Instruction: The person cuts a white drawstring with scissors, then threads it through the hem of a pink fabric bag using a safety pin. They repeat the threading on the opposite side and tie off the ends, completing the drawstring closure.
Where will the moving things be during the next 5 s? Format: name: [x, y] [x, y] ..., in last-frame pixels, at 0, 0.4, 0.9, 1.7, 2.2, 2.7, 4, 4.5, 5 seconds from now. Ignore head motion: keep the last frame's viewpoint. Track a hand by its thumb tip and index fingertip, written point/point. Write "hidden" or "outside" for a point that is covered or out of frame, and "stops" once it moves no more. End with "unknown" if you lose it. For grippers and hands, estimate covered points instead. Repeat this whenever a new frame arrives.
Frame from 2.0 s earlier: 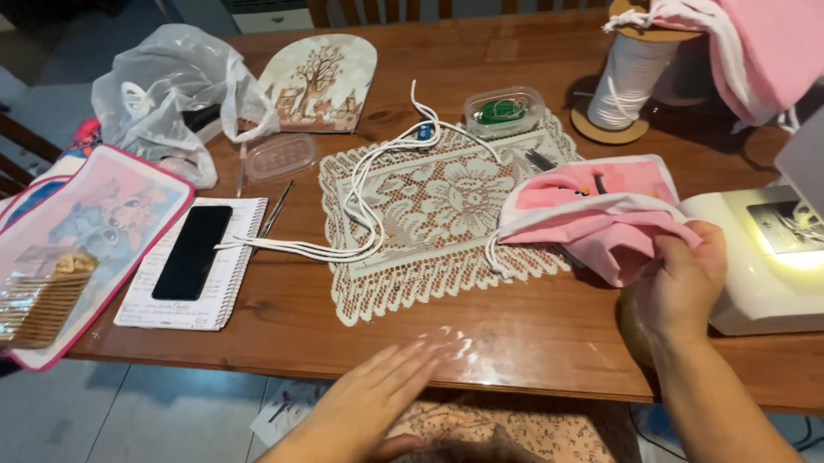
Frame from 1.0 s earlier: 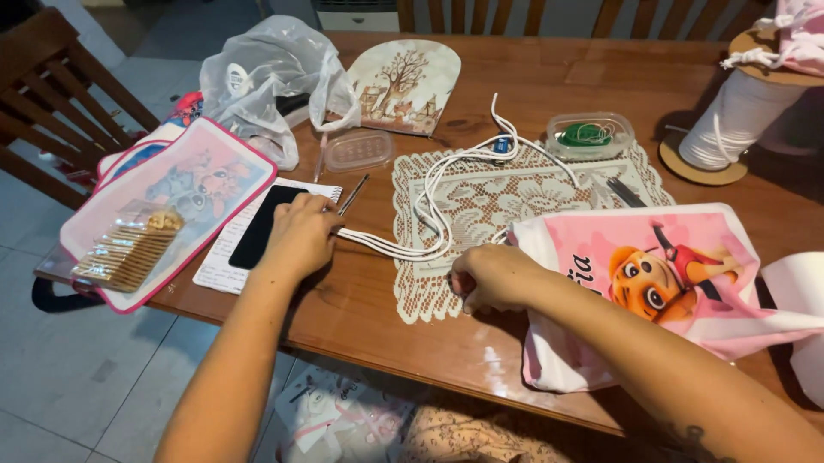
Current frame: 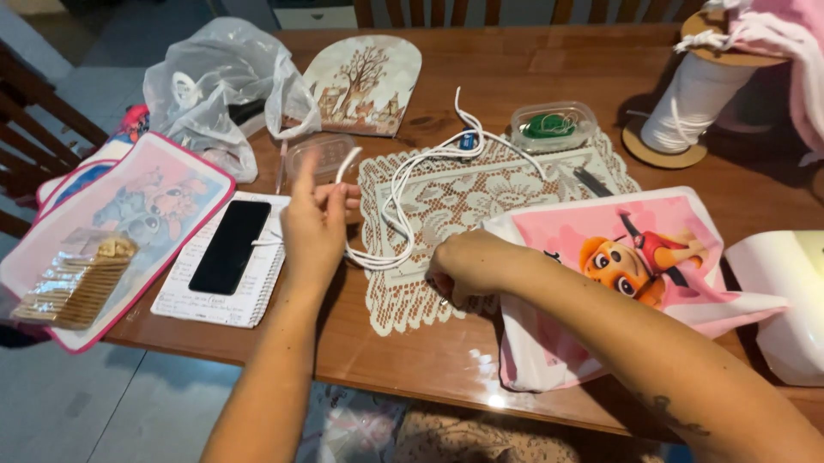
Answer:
white drawstring cord: [393, 219] [418, 228] [406, 185] [419, 196] [420, 195] [417, 194] [424, 191] [427, 187] [432, 194]
metal safety pin: hidden hidden [516, 242] [540, 223] [539, 216] [542, 213] [544, 221] [549, 219] [539, 242]
left hand: [339, 187]/[335, 163] [419, 150]/[430, 148] [505, 196]/[511, 201] [533, 233]/[526, 228] [525, 220]/[524, 219] [521, 221]/[524, 211] [528, 234]/[531, 226] [533, 234]/[536, 227] [538, 252]/[542, 250]
right hand: [460, 307]/[452, 294] [454, 313]/[461, 304] [524, 243]/[535, 245] [543, 228]/[542, 224] [546, 221]/[543, 217] [538, 231]/[539, 223] [545, 233]/[547, 228] [537, 240]/[562, 224] [536, 271]/[566, 237]

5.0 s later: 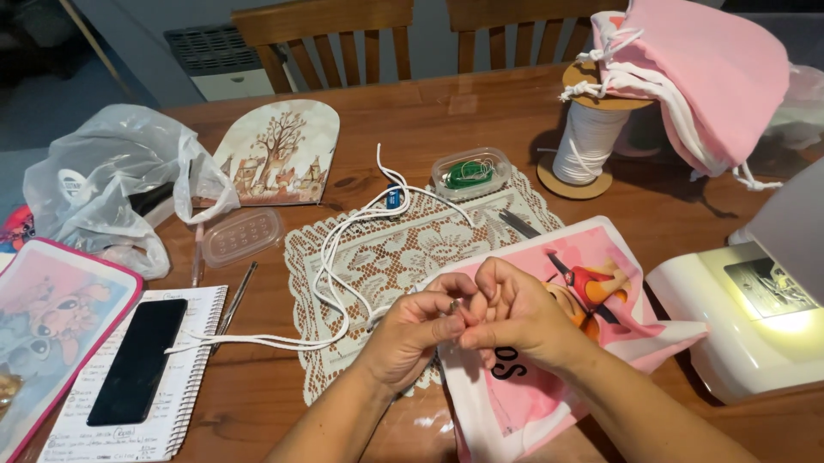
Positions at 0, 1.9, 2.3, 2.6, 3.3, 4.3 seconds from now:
pink printed fabric bag: [547, 337] [556, 334] [557, 380] [516, 304] [514, 302] [513, 313]
white drawstring cord: [341, 283] [414, 316] [544, 342] [547, 300] [528, 314] [510, 300]
left hand: [460, 325]/[466, 319] [484, 406]/[473, 402] [493, 265]/[491, 242] [441, 213]/[473, 211] [468, 219]/[477, 204] [480, 223]/[482, 219]

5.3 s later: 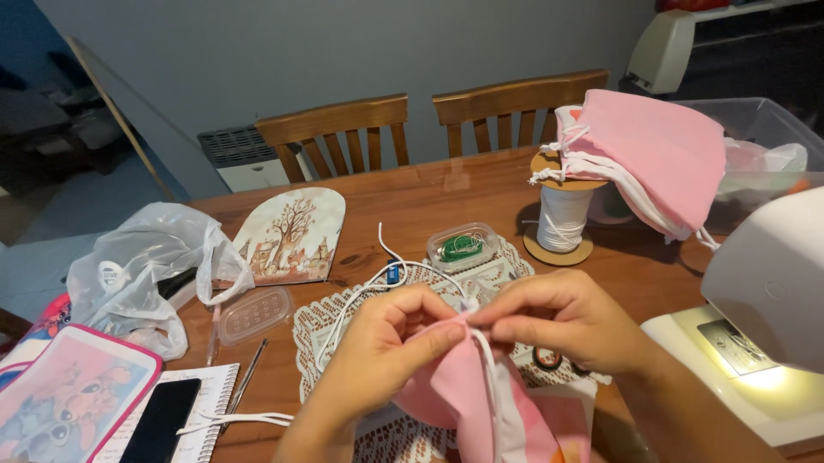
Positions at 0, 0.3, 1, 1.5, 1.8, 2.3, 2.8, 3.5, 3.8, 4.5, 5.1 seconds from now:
pink printed fabric bag: [487, 405] [500, 415] [508, 425] [508, 430] [504, 420] [487, 409] [480, 450] [513, 377] [481, 420] [470, 433] [480, 416]
white drawstring cord: [491, 379] [508, 421] [523, 437] [525, 439] [527, 439] hidden hidden [654, 372] [545, 430] [540, 434] [548, 430]
left hand: [464, 333]/[457, 333] [487, 373]/[459, 332] [478, 375]/[474, 363] [472, 375]/[471, 366] [471, 367]/[473, 351] [459, 347]/[467, 353] [502, 418]/[461, 391] [425, 339]/[413, 344] [458, 365]/[451, 364] [465, 405]/[455, 350] [460, 367]/[452, 354]
right hand: [496, 333]/[475, 321] [494, 377]/[489, 343] [506, 391]/[489, 367] [496, 387]/[475, 363] [506, 374]/[482, 357] [524, 357]/[509, 340] [516, 407]/[476, 386] [581, 299]/[569, 256] [491, 369]/[463, 346] [488, 399]/[467, 375] [480, 364]/[470, 352]

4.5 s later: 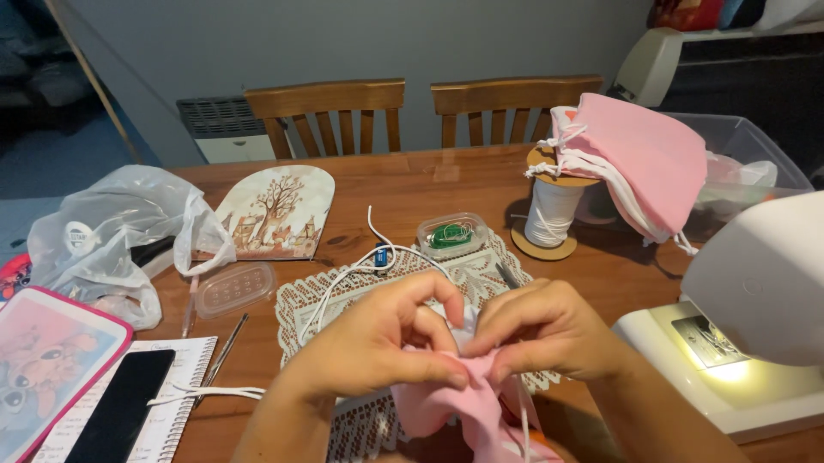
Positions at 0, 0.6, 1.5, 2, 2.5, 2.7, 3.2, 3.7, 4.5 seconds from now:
pink printed fabric bag: [470, 409] [481, 392] [488, 388] [512, 370] [495, 386] [475, 399] [485, 391] [482, 372] [482, 364]
white drawstring cord: [524, 418] [537, 413] [548, 409] hidden hidden hidden hidden [555, 413] [632, 363]
left hand: [466, 382]/[458, 329] [463, 345]/[455, 333] [472, 344]/[468, 342] [433, 320]/[420, 334] [437, 332]/[435, 339] [460, 344]/[454, 348] [463, 331]/[460, 318] [428, 303]/[421, 312] [358, 332]/[351, 341]
right hand: [491, 376]/[469, 354] [485, 343]/[475, 331] [510, 344]/[496, 330] [568, 305]/[558, 270] [543, 319]/[515, 293] [497, 364]/[472, 335] [499, 321]/[489, 318] [552, 283]/[541, 271] [654, 200]/[605, 267]

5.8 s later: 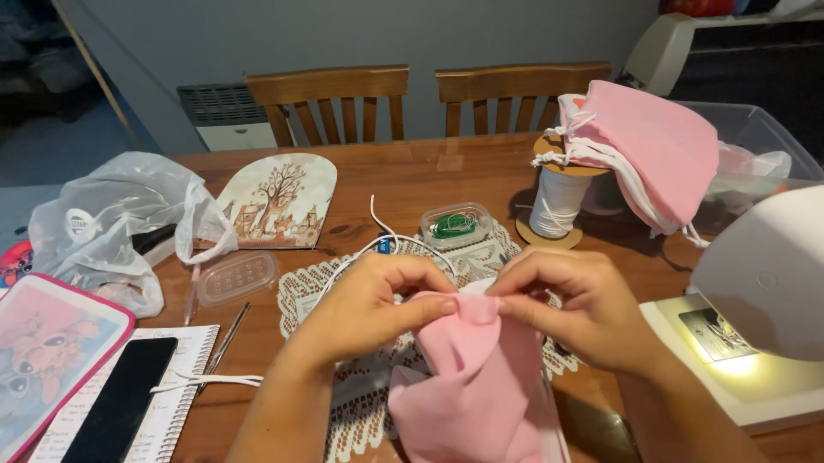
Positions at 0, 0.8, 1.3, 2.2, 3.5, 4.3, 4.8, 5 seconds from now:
pink printed fabric bag: [474, 386] [470, 397] [468, 420] [470, 400] [482, 404] [475, 387] [469, 414] [480, 408]
left hand: [458, 308]/[460, 310] [465, 318]/[458, 314] [480, 375]/[473, 337] [470, 314]/[468, 318] [469, 349]/[463, 324] [463, 321]/[457, 320] [483, 367]/[458, 311] [482, 354]/[473, 315]
right hand: [496, 304]/[490, 301] [489, 314]/[482, 309] [485, 345]/[463, 330] [496, 317]/[485, 307] [496, 348]/[473, 325] [502, 315]/[496, 305] [490, 357]/[471, 329] [504, 341]/[491, 331]

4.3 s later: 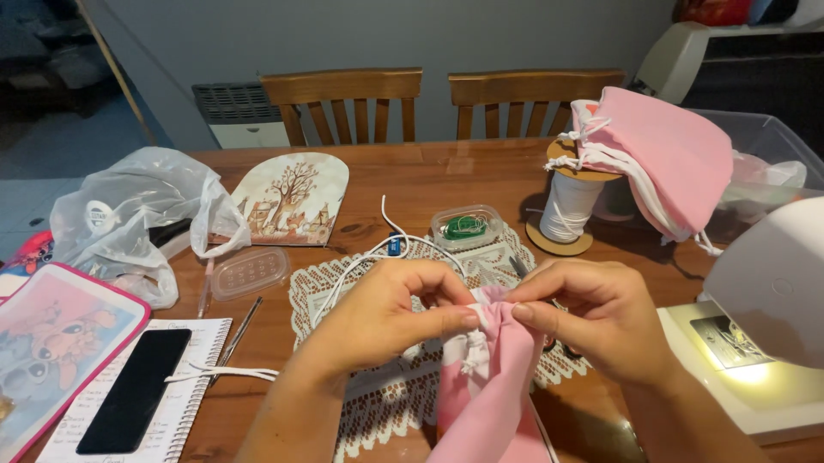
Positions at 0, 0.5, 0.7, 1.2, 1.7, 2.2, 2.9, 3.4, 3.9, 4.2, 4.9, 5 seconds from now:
pink printed fabric bag: [489, 386] [484, 412] [495, 407] [499, 402] [513, 368] [530, 342] [515, 359] [487, 349] [507, 366] [517, 351] [539, 343] [515, 355]
left hand: [478, 320]/[472, 320] [498, 366]/[474, 311] [497, 353]/[489, 315] [496, 341]/[470, 309] [488, 310]/[469, 323] [457, 340]/[443, 346] [489, 357]/[470, 318] [473, 357]/[454, 319] [486, 352]/[463, 319] [485, 331]/[487, 332] [428, 356]/[393, 364] [453, 344]/[437, 346]
right hand: [518, 315]/[511, 306] [505, 357]/[486, 329] [520, 340]/[507, 331] [517, 345]/[481, 321] [519, 318]/[498, 286] [583, 268]/[547, 258] [515, 349]/[503, 341] [529, 369]/[479, 343] [525, 358]/[494, 329] [542, 334]/[523, 318] [656, 262]/[598, 277] [560, 330]/[526, 302]

